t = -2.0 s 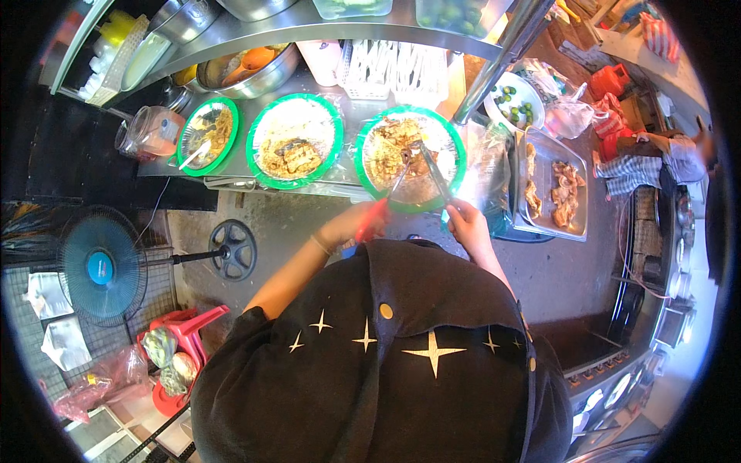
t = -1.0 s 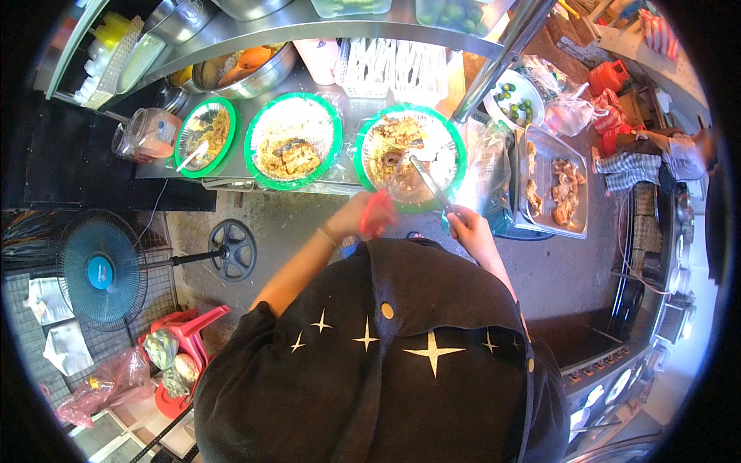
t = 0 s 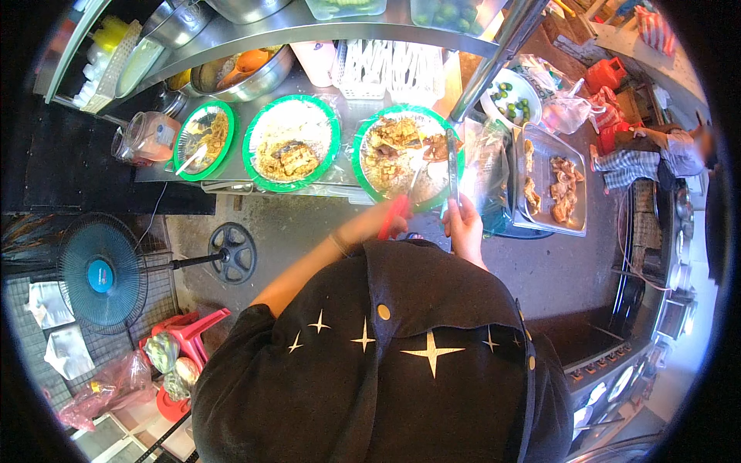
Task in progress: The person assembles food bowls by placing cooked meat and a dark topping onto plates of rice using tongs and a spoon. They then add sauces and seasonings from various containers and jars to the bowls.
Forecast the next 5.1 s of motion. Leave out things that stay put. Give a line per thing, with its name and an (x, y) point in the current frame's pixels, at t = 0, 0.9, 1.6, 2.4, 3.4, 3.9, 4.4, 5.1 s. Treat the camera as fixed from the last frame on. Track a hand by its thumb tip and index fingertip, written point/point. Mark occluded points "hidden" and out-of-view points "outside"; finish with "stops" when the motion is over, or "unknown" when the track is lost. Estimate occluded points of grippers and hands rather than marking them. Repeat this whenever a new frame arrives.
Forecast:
red-handled kitchen scissors: (405, 201) (396, 201) (409, 196) (395, 202) (405, 203) (399, 209) (388, 214) (362, 195)
metal tongs: (453, 176) (427, 194) (446, 182) (437, 198) (447, 196) (441, 203) (440, 196) (440, 196)
browned piece of cooked meat: (437, 148) (409, 168) (425, 146) (413, 177) (424, 171) (411, 180) (401, 175) (401, 175)
left hand: (403, 229)/(409, 212) (406, 216)/(408, 212) (412, 218)/(416, 209) (402, 220)/(403, 221) (405, 225)/(407, 221) (405, 228)/(403, 228) (385, 233)/(374, 231) (360, 212)/(356, 211)
right hand: (449, 202)/(448, 192) (431, 215)/(428, 213) (448, 204)/(441, 200) (450, 225)/(445, 224) (456, 223)/(450, 223) (452, 227)/(447, 227) (452, 223)/(459, 210) (450, 219)/(447, 211)

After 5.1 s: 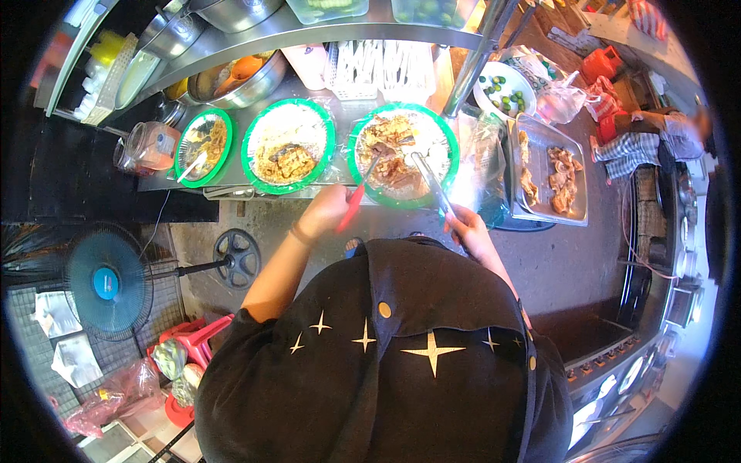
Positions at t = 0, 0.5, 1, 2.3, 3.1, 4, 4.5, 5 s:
red-handled kitchen scissors: (359, 193) (380, 206) (381, 201) (383, 204) (379, 200) (350, 183) (361, 192) (380, 213)
metal tongs: (437, 191) (441, 189) (449, 196) (422, 198) (427, 198) (559, 210) (561, 201) (556, 203)
golden piece of cooked meat: hidden hidden hidden hidden hidden (572, 204) (556, 186) (539, 152)
left hand: (358, 210)/(354, 210) (377, 226)/(381, 211) (379, 220)/(382, 212) (390, 219)/(391, 219) (385, 217)/(380, 222) (349, 198)/(343, 191) (358, 206)/(355, 196) (387, 240)/(397, 210)
right hand: (448, 214)/(445, 207) (453, 215)/(445, 214) (456, 217)/(448, 210) (438, 224)/(432, 225) (440, 221)/(440, 217) (559, 238)/(570, 229) (564, 220)/(569, 220) (563, 225)/(548, 220)

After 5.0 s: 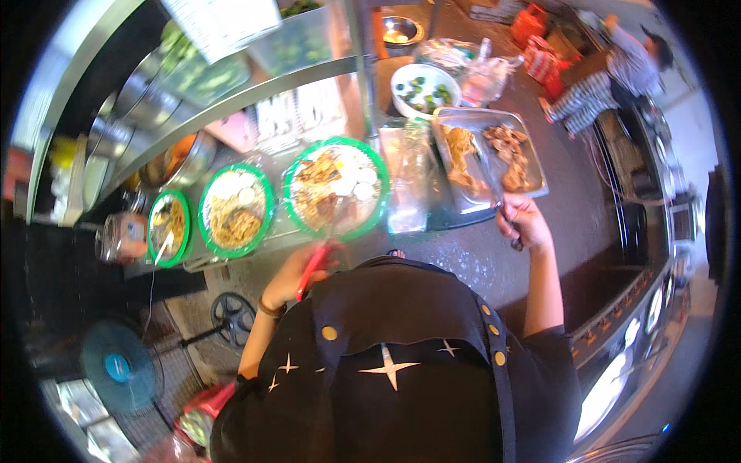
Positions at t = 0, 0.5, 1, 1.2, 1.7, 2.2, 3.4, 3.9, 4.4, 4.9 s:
red-handled kitchen scissors: (320, 252) (317, 240) (322, 244) (323, 237) (308, 231) (293, 239) (303, 243) (317, 241) (315, 223) (290, 224)
metal tongs: (493, 186) (370, 213) (366, 215) (363, 206) (356, 199) (521, 170) (528, 169) (501, 170) (387, 187) (380, 191)
golden piece of cooked meat: (460, 142) (331, 198) (335, 204) (338, 203) (328, 191) hidden hidden hidden hidden hidden
golden chunk of cooked meat: hidden hidden hidden hidden hidden (512, 151) (510, 146) (467, 131) (340, 162) (333, 186)
left hand: (330, 276)/(336, 244) (324, 274)/(337, 244) (329, 258)/(334, 251) (331, 251)/(334, 247) (309, 241)/(301, 241) (298, 245)/(291, 247) (308, 250)/(299, 254) (325, 260)/(327, 239) (319, 246)/(325, 224) (284, 242)/(288, 221)
right hand: (507, 206)/(491, 206) (394, 233)/(380, 237) (389, 226)/(385, 226) (385, 220)/(383, 211) (381, 220)/(384, 197) (526, 195)/(539, 185) (538, 190)/(540, 187) (512, 195)/(502, 186) (409, 213)/(396, 197) (408, 208)/(398, 198)

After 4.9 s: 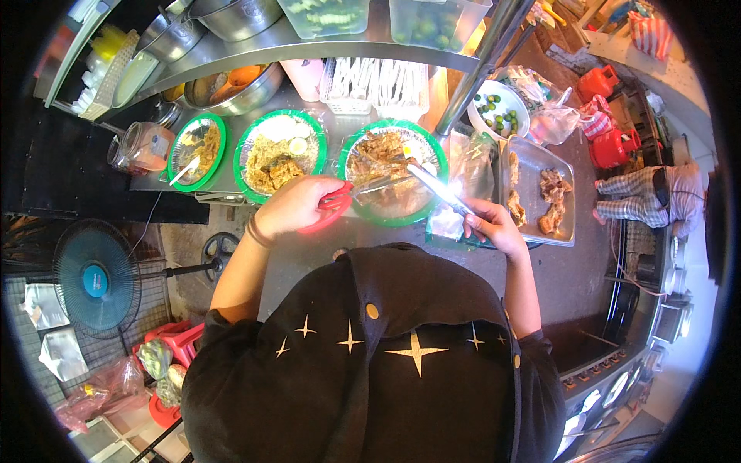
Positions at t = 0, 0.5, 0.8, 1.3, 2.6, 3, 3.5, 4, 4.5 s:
red-handled kitchen scissors: (347, 193) (348, 191) (376, 212) (379, 216) (367, 216) (365, 214) (363, 214) (365, 213) (350, 214)
metal tongs: (443, 192) (459, 189) (451, 194) (418, 205) (416, 196) (400, 206) stops
golden chunk of cooked meat: (398, 170) (425, 167) (431, 154) (395, 179) (393, 192) (393, 192) hidden hidden hidden
left hand: (335, 210)/(346, 189) (339, 207)/(351, 178) (372, 238)/(385, 207) (379, 236)/(385, 226) (369, 234)/(374, 223) (367, 234)/(370, 227) (368, 230)/(373, 229) (370, 226)/(373, 228) (354, 227)/(348, 230)
right hand: (466, 218)/(456, 204) (476, 214)/(465, 206) (459, 217)/(448, 214) (427, 237)/(421, 233) (427, 222)/(418, 217) (415, 232)/(408, 230) (411, 235)/(411, 229) (409, 236)/(412, 229) (404, 234)/(412, 223)

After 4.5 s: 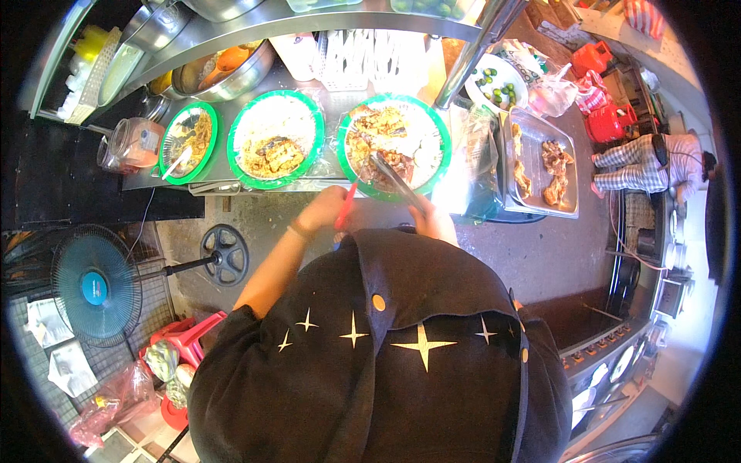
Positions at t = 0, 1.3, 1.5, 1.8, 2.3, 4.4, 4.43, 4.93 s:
red-handled kitchen scissors: (352, 192) (334, 145) (341, 127) (339, 125) (334, 131) (354, 174) (361, 189) (354, 178)
metal tongs: (398, 182) (437, 176) (440, 171) (460, 182) (473, 187) (464, 190) (457, 190) (432, 202)
left hand: (357, 206)/(350, 209) (326, 159)/(313, 161) (335, 130)/(321, 132) (332, 126)/(319, 128) (324, 139)/(313, 143) (348, 187)/(335, 186) (354, 195)/(339, 195) (348, 184)/(329, 187)
right hand: (409, 210)/(416, 198) (446, 206)/(458, 183) (449, 203)/(461, 181) (468, 215)/(480, 197) (476, 218)/(489, 203) (469, 222)/(479, 207) (466, 222)/(475, 207) (448, 228)/(455, 210)

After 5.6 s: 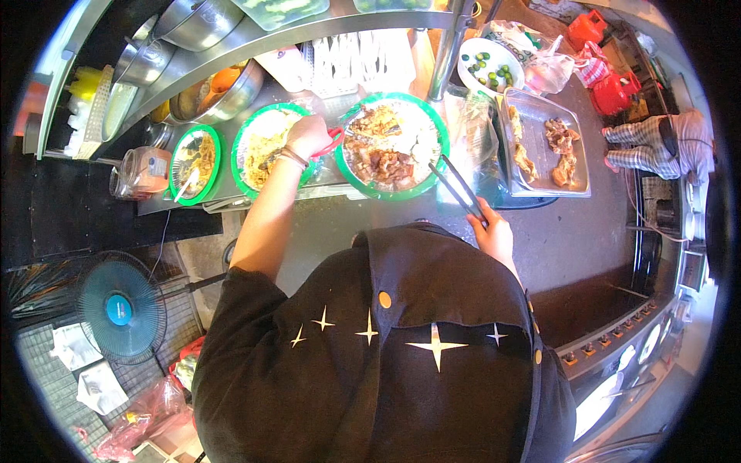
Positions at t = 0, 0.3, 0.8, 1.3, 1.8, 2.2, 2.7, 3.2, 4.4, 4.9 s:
red-handled kitchen scissors: (340, 133) (342, 136) (335, 130) (334, 174) (325, 134) (321, 138) (333, 186) (352, 176) (335, 176) (344, 172)
metal tongs: (459, 189) (459, 190) (461, 193) (450, 190) (454, 188) (462, 191) (445, 185) (459, 180) (569, 168) (575, 181)
left hand: (334, 136)/(319, 146) (341, 142)/(328, 152) (325, 142)/(315, 148) (322, 182)/(314, 180) (320, 132)/(318, 134) (308, 151)/(302, 152) (326, 197)/(317, 186) (348, 187)/(340, 178) (335, 193)/(332, 182) (342, 191)/(338, 181)

